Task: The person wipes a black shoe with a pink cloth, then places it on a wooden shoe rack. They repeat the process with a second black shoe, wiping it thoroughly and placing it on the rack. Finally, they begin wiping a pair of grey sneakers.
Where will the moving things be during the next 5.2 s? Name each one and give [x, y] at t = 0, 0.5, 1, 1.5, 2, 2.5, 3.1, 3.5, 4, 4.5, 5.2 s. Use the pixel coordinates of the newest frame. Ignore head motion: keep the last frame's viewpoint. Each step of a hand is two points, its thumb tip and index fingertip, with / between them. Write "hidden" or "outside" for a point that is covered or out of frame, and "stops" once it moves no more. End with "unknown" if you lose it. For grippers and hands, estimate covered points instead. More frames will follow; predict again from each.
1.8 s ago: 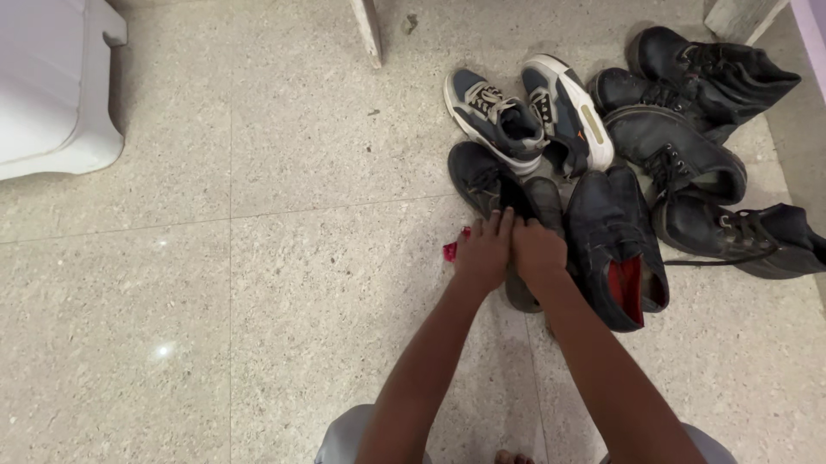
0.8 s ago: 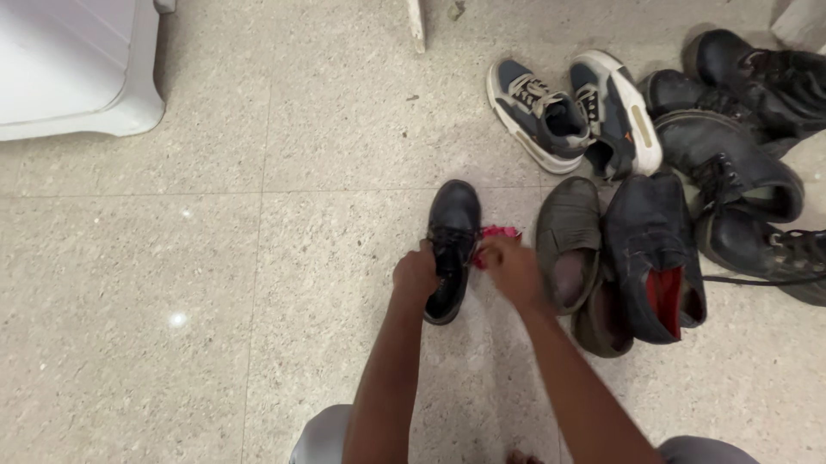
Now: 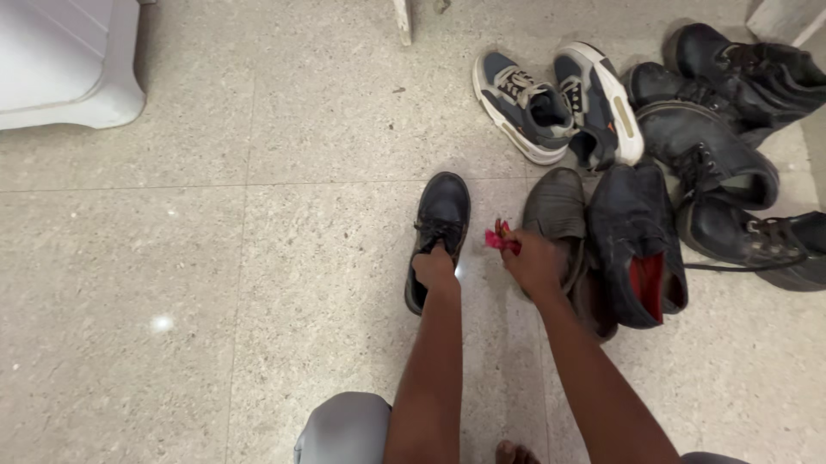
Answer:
black lace-up shoe: [439, 237] [444, 247] [442, 248] [444, 243] [440, 249] [444, 254] [439, 248] [444, 250] [443, 247] [445, 250] [444, 231]
pink patterned cloth: [501, 238] [467, 236] [463, 241] [490, 194] [459, 239] [477, 234] [477, 224] [478, 226] [481, 226] [482, 226] [495, 197]
left hand: [439, 240]/[433, 254] [443, 242]/[448, 257] [449, 241]/[453, 246] [444, 237]/[439, 256] [449, 240]/[439, 253] [464, 254]/[440, 261] [456, 258]/[447, 252] [458, 256]/[452, 254] [453, 236]/[443, 253] [447, 241]/[446, 254] [469, 247]/[459, 244]
right hand: [504, 251]/[507, 237] [479, 249]/[475, 228] [471, 253]/[465, 237] [510, 201]/[496, 188] [469, 252]/[459, 233] [481, 256]/[472, 237] [477, 256]/[470, 234] [485, 254]/[472, 228] [482, 261]/[471, 236] [482, 254]/[474, 227] [504, 220]/[494, 192]

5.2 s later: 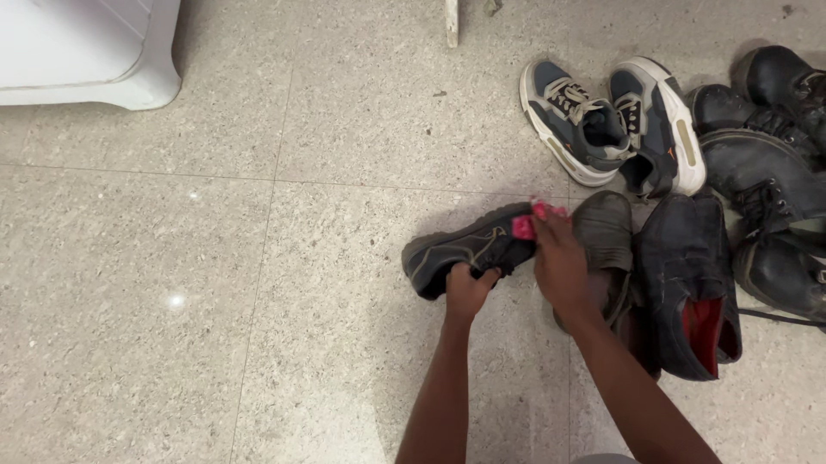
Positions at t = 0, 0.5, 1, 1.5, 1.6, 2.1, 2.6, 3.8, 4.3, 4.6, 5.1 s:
black lace-up shoe: [475, 250] [481, 259] [482, 257] [480, 258] [479, 257] [480, 257] [480, 255] [480, 254] [483, 267] [482, 274] [484, 274]
pink patterned cloth: [534, 220] [514, 236] [524, 231] [516, 230] [530, 221] [523, 228] [511, 232] [527, 223] [529, 228] [520, 242] [524, 244]
left hand: [501, 269]/[490, 265] [496, 266]/[489, 260] [490, 258]/[482, 262] [490, 264]/[485, 261] [489, 265]/[484, 259] [490, 264]/[485, 260] [490, 261]/[483, 257] [486, 255]/[478, 256] [480, 252]/[474, 276] stops
right hand: [542, 246]/[534, 215] [516, 260]/[510, 237] [523, 260]/[513, 232] [520, 251]/[508, 229] [528, 246]/[520, 221] [515, 252]/[506, 232] [511, 257]/[502, 237] [523, 256]/[518, 223] [525, 258]/[519, 227] [516, 271]/[510, 243] [528, 278]/[521, 244]

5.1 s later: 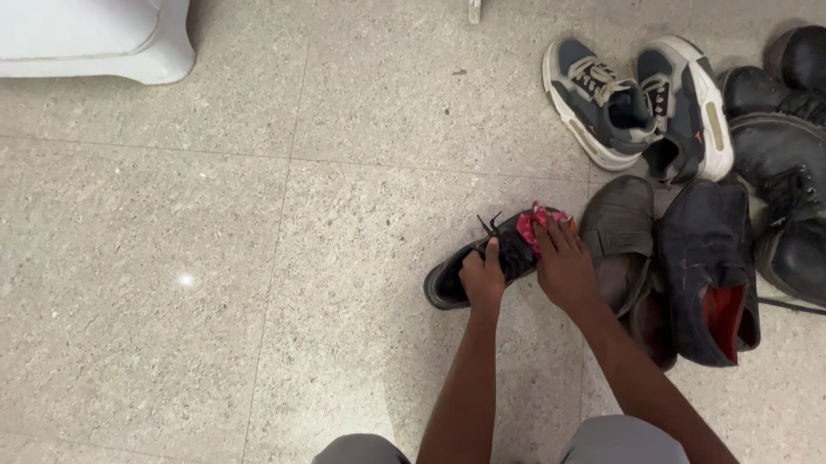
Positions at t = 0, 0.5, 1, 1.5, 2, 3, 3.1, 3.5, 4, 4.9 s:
black lace-up shoe: [497, 255] [494, 254] [502, 247] [515, 258] [509, 252] [505, 248] [503, 246] [504, 246] [500, 246] [497, 243]
pink patterned cloth: [539, 226] [539, 226] [542, 229] [544, 214] [531, 209] [525, 229] [523, 228] [524, 235] [510, 234] [503, 252]
left hand: [495, 239]/[487, 263] [508, 243]/[494, 263] [528, 265]/[506, 258] [517, 244]/[509, 245] [510, 249]/[505, 237] [497, 241]/[494, 244] [497, 238]/[494, 247] [495, 237]/[494, 247] [466, 232]/[488, 245] [471, 235]/[482, 242]
right hand: [542, 260]/[537, 226] [544, 258]/[539, 228] [543, 260]/[534, 236] [547, 241]/[547, 216] [537, 237]/[535, 206] [520, 267]/[520, 231] [519, 268]/[521, 230] [527, 271]/[527, 235] [509, 276]/[508, 244] [499, 296]/[500, 259]

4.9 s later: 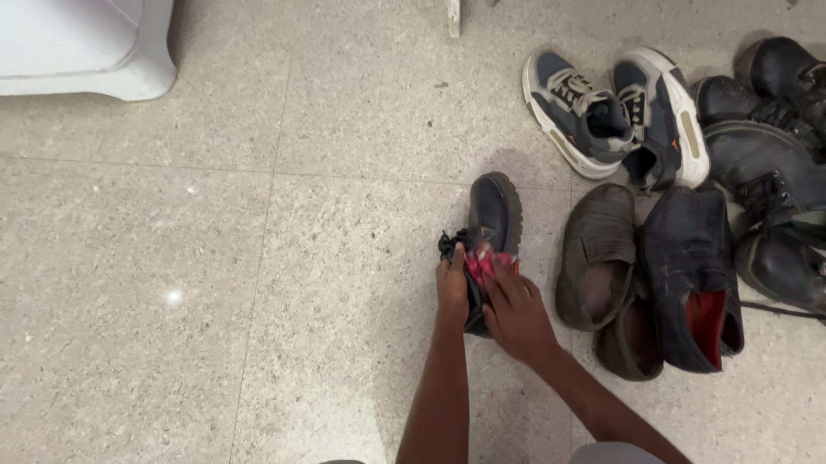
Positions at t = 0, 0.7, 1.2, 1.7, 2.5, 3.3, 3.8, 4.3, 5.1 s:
pink patterned cloth: [489, 262] [504, 250] [498, 279] [500, 272] [517, 236] [515, 215] [476, 237] [482, 226] [503, 225]
left hand: [458, 244]/[470, 251] [474, 246]/[472, 266] [476, 241]/[483, 250] [480, 242]/[486, 248] [501, 264]/[484, 262] [494, 254]/[492, 252] [497, 261]/[493, 239] [494, 255]/[488, 239] [504, 262]/[494, 238]
right hand: [486, 306]/[486, 268] [507, 289]/[504, 254] [495, 321]/[493, 283] [491, 316]/[491, 281] [514, 279]/[512, 248] [513, 247]/[513, 225] [489, 259]/[482, 241] [494, 253]/[491, 230] [514, 252]/[509, 229]

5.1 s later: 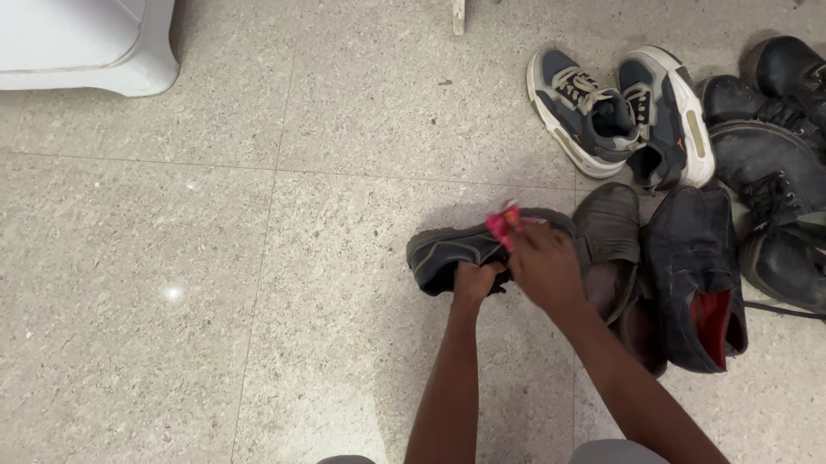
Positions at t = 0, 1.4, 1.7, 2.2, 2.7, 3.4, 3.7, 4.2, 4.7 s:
pink patterned cloth: [506, 224] [530, 234] [542, 230] [529, 237] [522, 236] [525, 247] [534, 231] [537, 232] [511, 264]
left hand: [506, 261]/[497, 238] [500, 256]/[481, 257] [500, 258]/[479, 259] [492, 243]/[487, 257] [477, 243]/[483, 252] [473, 238]/[483, 257] [478, 236]/[474, 264] [506, 246]/[490, 266] [503, 248]/[485, 256]
right hand: [518, 251]/[512, 228] [528, 272]/[530, 245] [539, 270]/[542, 239] [535, 268]/[527, 252] [526, 272]/[521, 253] [526, 280]/[524, 255] [536, 264]/[532, 240] [536, 275]/[535, 247] [502, 307]/[504, 272]

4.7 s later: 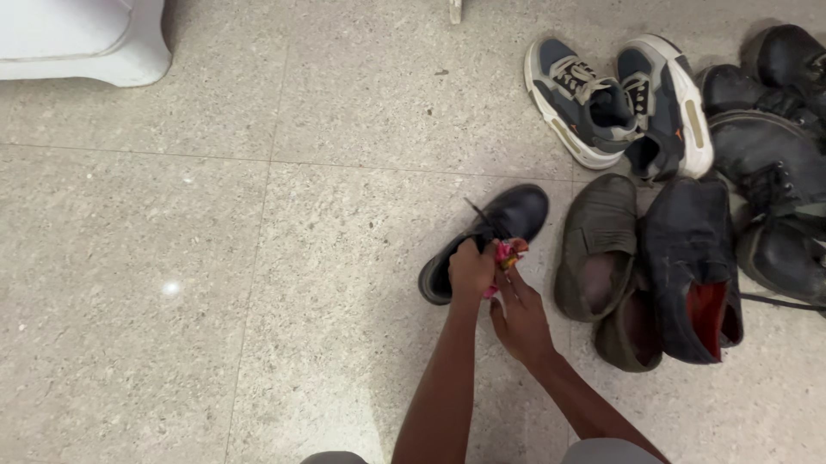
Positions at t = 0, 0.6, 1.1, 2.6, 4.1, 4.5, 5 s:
pink patterned cloth: [507, 256] [513, 244] [518, 233] hidden [512, 253] [534, 237] [556, 245]
left hand: [499, 240]/[482, 249] [495, 254]/[485, 248] [501, 255]/[489, 244] [490, 241]/[482, 217] [490, 248]/[509, 223] [488, 274]/[487, 256] [487, 255]/[483, 253]
right hand: [499, 299]/[499, 264] [507, 289]/[510, 248] [500, 275]/[513, 239] [474, 268]/[472, 260] [528, 273]/[524, 263] [541, 256]/[545, 252] [550, 261]/[563, 250]

